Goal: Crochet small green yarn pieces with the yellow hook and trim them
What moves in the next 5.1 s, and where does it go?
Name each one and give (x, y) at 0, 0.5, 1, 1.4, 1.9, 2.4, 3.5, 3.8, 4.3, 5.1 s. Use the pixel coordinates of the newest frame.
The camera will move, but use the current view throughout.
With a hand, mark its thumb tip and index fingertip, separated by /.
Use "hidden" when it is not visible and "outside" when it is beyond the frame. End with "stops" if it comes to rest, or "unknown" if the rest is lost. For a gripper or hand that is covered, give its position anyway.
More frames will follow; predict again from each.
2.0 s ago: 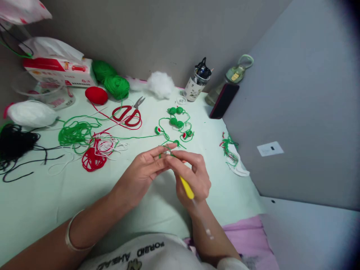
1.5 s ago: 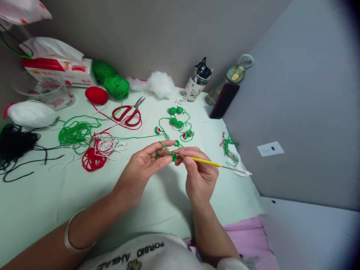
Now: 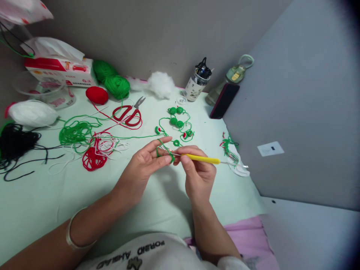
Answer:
yellow-handled crochet hook: (202, 159) (207, 155) (211, 152) (213, 169) (188, 195) (211, 169) (207, 170) (213, 159) (213, 158) (207, 167)
left hand: (173, 155)/(172, 138) (174, 155)/(175, 141) (172, 154)/(175, 144) (172, 154)/(173, 145) (171, 154)/(170, 137) (168, 151)/(171, 138) (173, 153)/(174, 139) (171, 152)/(172, 137) (173, 153)/(170, 135) (174, 157)/(166, 132)
right hand: (182, 156)/(176, 153) (190, 151)/(185, 150) (199, 151)/(190, 154) (192, 162)/(182, 161) (173, 167)/(164, 161) (191, 160)/(183, 158) (186, 161)/(180, 156) (194, 154)/(188, 153) (195, 154)/(187, 154) (186, 156)/(181, 152)

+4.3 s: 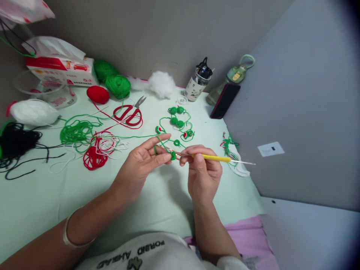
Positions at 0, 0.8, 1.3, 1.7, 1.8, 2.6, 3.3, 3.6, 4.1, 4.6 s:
yellow-handled crochet hook: (214, 157) (207, 167) (211, 152) (204, 183) (181, 194) (202, 172) (209, 155) (194, 189) (197, 164) (197, 163)
small green crochet piece in progress: (173, 155) (178, 154) (177, 159) (174, 158) (175, 159) (174, 159) (172, 158) (169, 157) (173, 159) (169, 163)
left hand: (173, 153)/(171, 134) (175, 157)/(166, 132) (174, 155)/(169, 132) (174, 155)/(168, 132) (174, 154)/(173, 138) (174, 154)/(176, 143) (173, 153)/(173, 141) (178, 158)/(181, 146) (177, 160)/(176, 145) (178, 165)/(173, 159)
right hand: (196, 154)/(188, 154) (186, 156)/(182, 152) (201, 151)/(191, 154) (181, 166)/(173, 161) (173, 167)/(165, 160) (180, 162)/(173, 158) (195, 154)/(187, 154) (179, 166)/(173, 160) (178, 155)/(172, 153) (173, 161)/(169, 157)

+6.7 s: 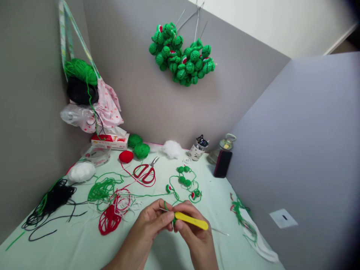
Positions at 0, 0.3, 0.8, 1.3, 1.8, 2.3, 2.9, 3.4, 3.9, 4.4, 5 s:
yellow-handled crochet hook: (192, 221) (190, 222) (193, 220) (198, 217) (192, 240) (202, 209) (210, 219) (205, 241) (203, 233) (205, 217) (202, 230)
small green crochet piece in progress: (174, 221) (173, 220) (175, 219) (179, 216) (175, 212) (179, 215) (176, 217) stops
left hand: (178, 210)/(172, 213) (176, 210)/(174, 213) (178, 210)/(177, 202) (179, 213)/(176, 196) (176, 212)/(172, 191) (175, 209)/(175, 194) (173, 210)/(174, 198) (175, 213)/(174, 197) (174, 212)/(174, 196) (174, 214)/(174, 197) (176, 210)/(177, 198)
right hand: (176, 222)/(174, 212) (174, 220)/(173, 213) (178, 215)/(173, 212) (181, 214)/(179, 210) (178, 217)/(174, 206) (192, 206)/(185, 207) (196, 215)/(186, 214) (185, 226)/(177, 219) (184, 221)/(179, 212) (191, 214)/(185, 213) (182, 219)/(178, 212)

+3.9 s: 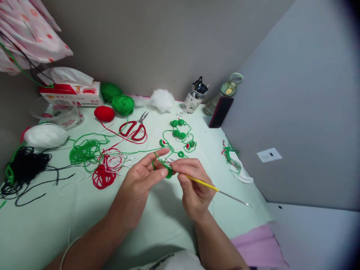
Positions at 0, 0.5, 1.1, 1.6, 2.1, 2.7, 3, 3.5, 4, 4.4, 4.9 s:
yellow-handled crochet hook: (203, 183) (205, 167) (201, 180) (205, 164) (206, 171) (203, 163) (197, 171) (204, 158) (201, 163) (201, 155) (209, 177)
small green crochet piece in progress: (169, 172) (168, 171) (170, 171) (164, 167) (167, 168) (170, 166) (170, 167) (164, 167) (173, 167) (170, 167) (168, 168)
left hand: (168, 166)/(167, 149) (168, 168)/(167, 151) (170, 164)/(170, 151) (164, 161)/(167, 151) (168, 163)/(173, 155) (173, 170)/(168, 147) (169, 163)/(167, 148) (165, 162)/(169, 151) (175, 170)/(170, 147) (170, 167)/(171, 151) (171, 167)/(166, 148)
right hand: (180, 173)/(173, 167) (188, 166)/(181, 166) (178, 171)/(172, 166) (192, 162)/(184, 162) (185, 165)/(179, 162) (184, 161)/(179, 159) (176, 166)/(169, 164) (193, 156)/(185, 158) (182, 161)/(179, 158) (192, 154)/(185, 159) (186, 171)/(177, 168)

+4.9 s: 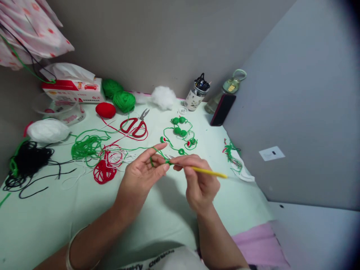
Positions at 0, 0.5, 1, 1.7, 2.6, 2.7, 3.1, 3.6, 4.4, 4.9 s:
yellow-handled crochet hook: (208, 172) (206, 160) (201, 173) (201, 156) (201, 154) (200, 155) (199, 157) (203, 157) (205, 154) (186, 195)
left hand: (170, 162)/(166, 144) (170, 160)/(172, 147) (169, 159)/(171, 149) (169, 160)/(166, 144) (171, 162)/(170, 147) (171, 162)/(169, 147) (171, 164)/(167, 145) (168, 161)/(167, 146) (171, 165)/(173, 149) (169, 161)/(170, 147)
right hand: (185, 166)/(176, 163) (189, 159)/(181, 160) (180, 166)/(173, 161) (189, 155)/(181, 156) (192, 153)/(185, 157) (192, 154)/(184, 157) (185, 158)/(177, 160) (190, 157)/(182, 158) (196, 154)/(186, 158) (175, 172)/(166, 166)

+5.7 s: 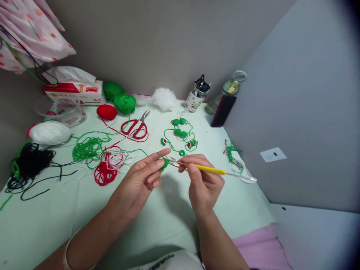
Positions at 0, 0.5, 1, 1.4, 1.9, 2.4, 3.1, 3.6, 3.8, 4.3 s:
yellow-handled crochet hook: (208, 169) (183, 194) (190, 184) (201, 155) (205, 173) (207, 166) (207, 162) (211, 159) (195, 175) (204, 156)
small green crochet piece in progress: (165, 163) (165, 167) (168, 168) (172, 165) (168, 166) (166, 161) (166, 162) (165, 161) (170, 167) (172, 165)
right hand: (187, 164)/(182, 161) (173, 170)/(165, 163) (176, 167)/(168, 162) (192, 153)/(184, 156) (186, 169)/(176, 166) (190, 164)/(181, 162) (193, 160)/(185, 160) (196, 157)/(187, 158) (179, 165)/(172, 162) (195, 155)/(186, 157)

